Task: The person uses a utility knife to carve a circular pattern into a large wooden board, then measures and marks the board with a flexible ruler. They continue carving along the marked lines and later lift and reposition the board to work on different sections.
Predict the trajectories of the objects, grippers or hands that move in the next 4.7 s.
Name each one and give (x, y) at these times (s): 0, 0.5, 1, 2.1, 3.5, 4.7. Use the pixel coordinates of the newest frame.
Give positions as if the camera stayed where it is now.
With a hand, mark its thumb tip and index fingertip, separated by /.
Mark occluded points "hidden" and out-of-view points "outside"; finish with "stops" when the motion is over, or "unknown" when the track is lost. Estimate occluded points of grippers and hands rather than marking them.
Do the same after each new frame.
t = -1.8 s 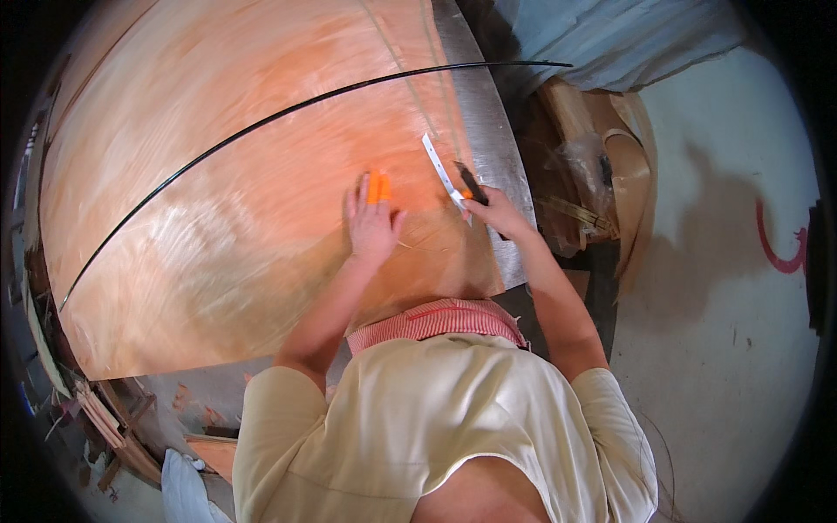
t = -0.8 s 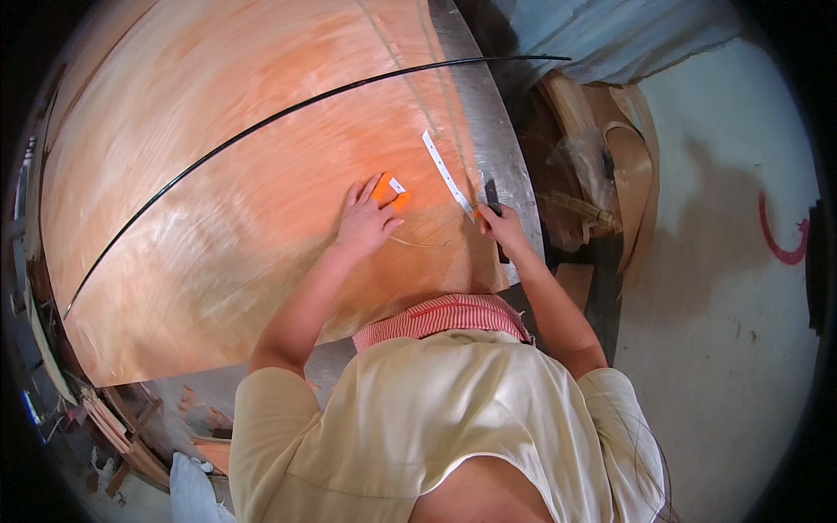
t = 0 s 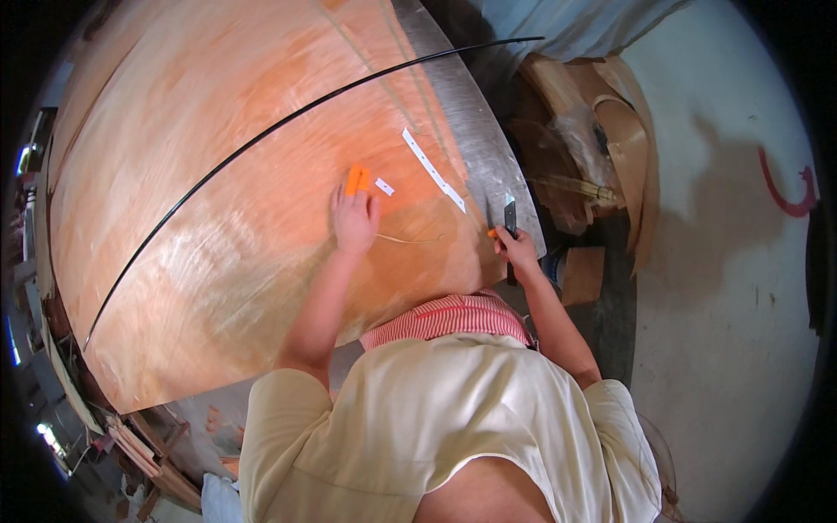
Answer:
black utility knife: (511, 231) (515, 249) (517, 252) (521, 285) (400, 239) (293, 358)
thin wood sliver: (408, 241) (408, 241) (408, 241) (408, 241) (391, 259) hidden
left hand: (374, 201)/(364, 175) (429, 183)/(415, 145) (421, 170)/(410, 144) (457, 260)/(456, 234) (370, 448)/(370, 445) (369, 436)/(376, 434)
right hand: (498, 226)/(495, 237) (503, 245)/(497, 253) (505, 248)/(499, 256) (513, 290)/(508, 294) (400, 240)/(392, 226) (293, 364)/(289, 362)

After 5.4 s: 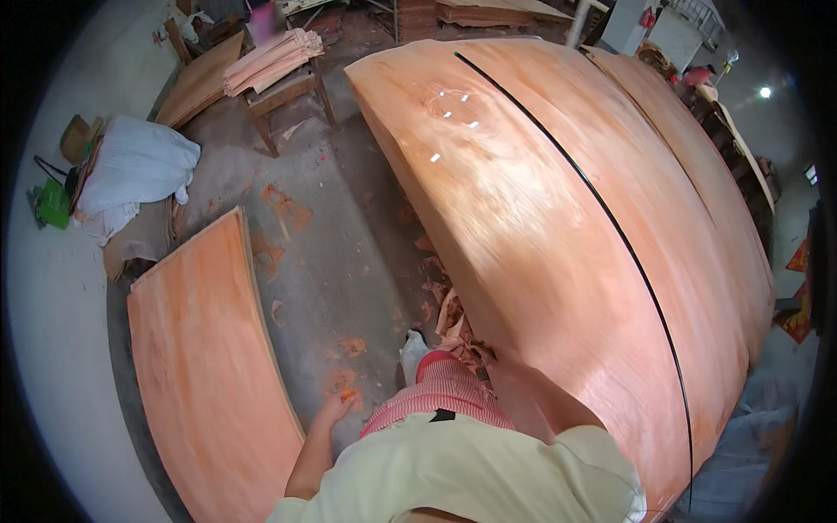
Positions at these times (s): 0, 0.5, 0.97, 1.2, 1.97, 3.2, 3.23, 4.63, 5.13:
black utility knife: (487, 356) (625, 165) (636, 80) (627, 85) (627, 182) (428, 112) (430, 113) (443, 135) (436, 135)
white tape strip: hidden (678, 91) (640, 39) (628, 64) (635, 156) (426, 96) (428, 97) (446, 98) (441, 99)
left hand: (352, 398)/(348, 394) (302, 331)/(301, 337) (283, 201)/(282, 205) (297, 189)/(296, 193) (338, 126)/(337, 129) (430, 98)/(430, 102) (434, 98)/(433, 102) (419, 110)/(436, 110) (421, 125)/(440, 123)
right hand: (485, 358)/(482, 351) (626, 144)/(620, 136) (653, 33)/(669, 35) (649, 44)/(661, 42) (644, 168)/(649, 165) (421, 106)/(421, 112) (422, 107)/(422, 112) (437, 131)/(435, 134) (438, 129)/(433, 131)

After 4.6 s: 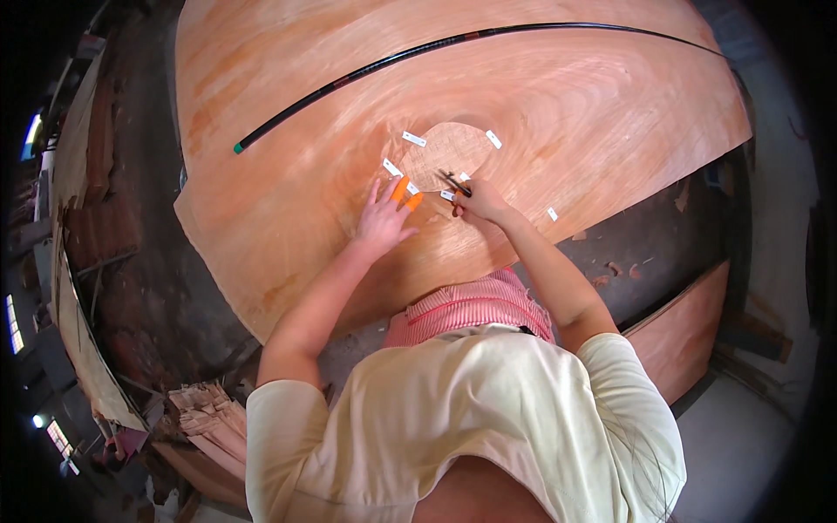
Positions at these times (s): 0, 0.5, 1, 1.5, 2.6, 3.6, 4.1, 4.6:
black utility knife: (460, 188) (469, 202) (520, 189) (544, 185) (439, 302) (235, 257) (159, 279) (348, 397)
long black flexible rod: (425, 48) (425, 48) (425, 48) (425, 48) (444, 173) (368, 205) (361, 180) outside
large patched wood veneer sheet: (477, 124) (477, 124) (477, 124) (477, 124) (477, 124) (340, 175) (324, 174) (419, 227)
left hand: (415, 227)/(418, 197) (444, 225)/(440, 191) (372, 220)/(348, 201) (378, 257)/(348, 230) (314, 321)/(308, 314) (234, 324)/(235, 321) (217, 329)/(217, 324) (244, 338)/(245, 342)
right hand: (452, 197)/(455, 201) (454, 196)/(453, 204) (522, 195)/(524, 190) (542, 186)/(543, 176) (436, 307)/(426, 295) (222, 263)/(225, 252) (158, 283)/(159, 273) (339, 393)/(341, 385)

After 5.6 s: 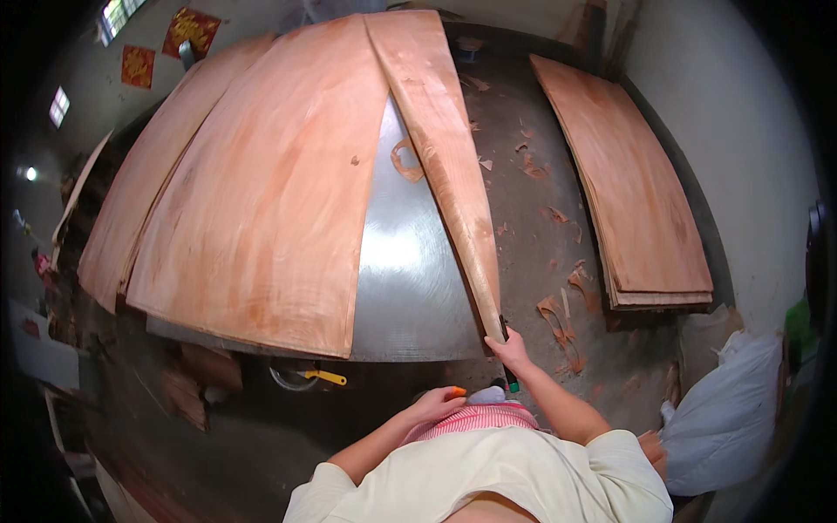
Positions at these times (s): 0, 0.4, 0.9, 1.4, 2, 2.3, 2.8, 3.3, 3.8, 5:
black utility knife: (505, 335) (577, 328) (677, 330) (714, 295) (735, 281) (739, 286) (734, 255) (727, 265) (722, 276) (709, 280)
long black flexible rod: (511, 377) (576, 364) (675, 355) (712, 317) (734, 303) (739, 306) (736, 273) (729, 282) (726, 291) (715, 297)
large patched wood veneer sheet: (442, 150) (511, 165) (610, 185) (628, 184) (661, 200) (673, 204) (672, 192) (667, 198) (661, 207) (637, 249)
left hand: (463, 401)/(463, 394) (479, 377)/(475, 373) (556, 337)/(546, 339) (576, 282)/(571, 300) (613, 280)/(615, 282) (642, 286)/(643, 286) (653, 258)/(655, 261) (659, 269)/(661, 271) (658, 289)/(660, 291) (616, 297)/(615, 300)
right hand: (486, 340)/(491, 334) (568, 321)/(566, 323) (675, 321)/(676, 328) (708, 293)/(709, 295) (730, 282)/(731, 286) (734, 286)/(734, 288) (730, 257)/(732, 261) (723, 265)/(724, 268) (719, 276)/(720, 278) (705, 282)/(707, 278)

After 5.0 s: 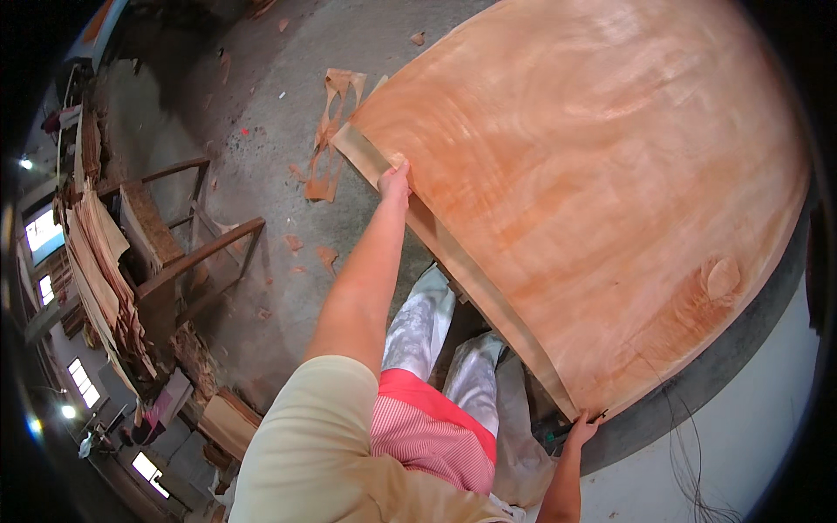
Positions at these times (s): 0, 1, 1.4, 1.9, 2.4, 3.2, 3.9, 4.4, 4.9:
black utility knife: (595, 418) (579, 400) (576, 402) hidden hidden hidden hidden hidden hidden
long black flexible rod: (560, 442) (547, 413) (545, 415) (542, 428) (528, 457) (689, 365) (571, 281) (530, 150) (527, 117)
large patched wood veneer sheet: (595, 196) (558, 231) (556, 239) (596, 224) (660, 236) (678, 180) stops
left hand: (404, 161)/(405, 164) (405, 177)/(404, 181) (397, 171)/(399, 174) (498, 321)/(520, 297) (505, 326)/(509, 304) (395, 292)/(392, 272) (235, 326)/(238, 309) (224, 315)/(229, 304) (221, 293)/(227, 285)
right hand: (589, 409)/(602, 412) (573, 391)/(579, 398) (571, 394)/(577, 399) (533, 427)/(529, 431) (487, 474)/(484, 480) (483, 465)/(477, 466) (358, 409)/(365, 406) (362, 280)/(370, 282) (392, 242)/(399, 247)

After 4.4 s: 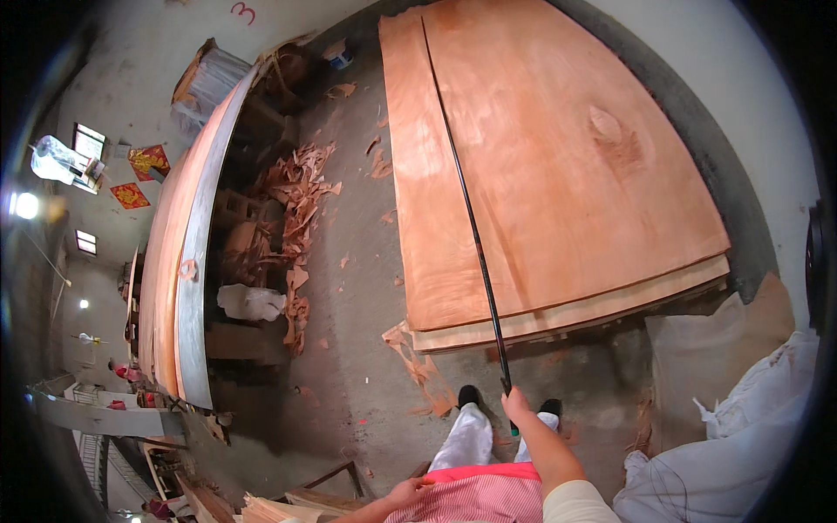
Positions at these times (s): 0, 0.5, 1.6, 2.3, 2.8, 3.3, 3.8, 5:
long black flexible rod: (479, 248) (463, 242) (582, 298) (546, 297) (532, 275) (530, 271) (604, 285) (492, 191)
large patched wood veneer sheet: (530, 157) (530, 157) (530, 157) (528, 261) (530, 248) (526, 246) (538, 213) (538, 213)
left hand: (431, 487)/(431, 483) (420, 476)/(422, 473) (466, 359)/(468, 362) (456, 315)/(460, 317) (462, 314)/(465, 318) (458, 320)/(466, 325) (453, 413)/(451, 418) (417, 450)/(418, 453)
right hand: (502, 394)/(509, 393) (494, 361)/(501, 360) (581, 417)/(587, 419) (552, 386)/(550, 392) (539, 387)/(541, 393) (538, 388)/(540, 394) (593, 439)/(593, 443) (585, 359)/(585, 379)

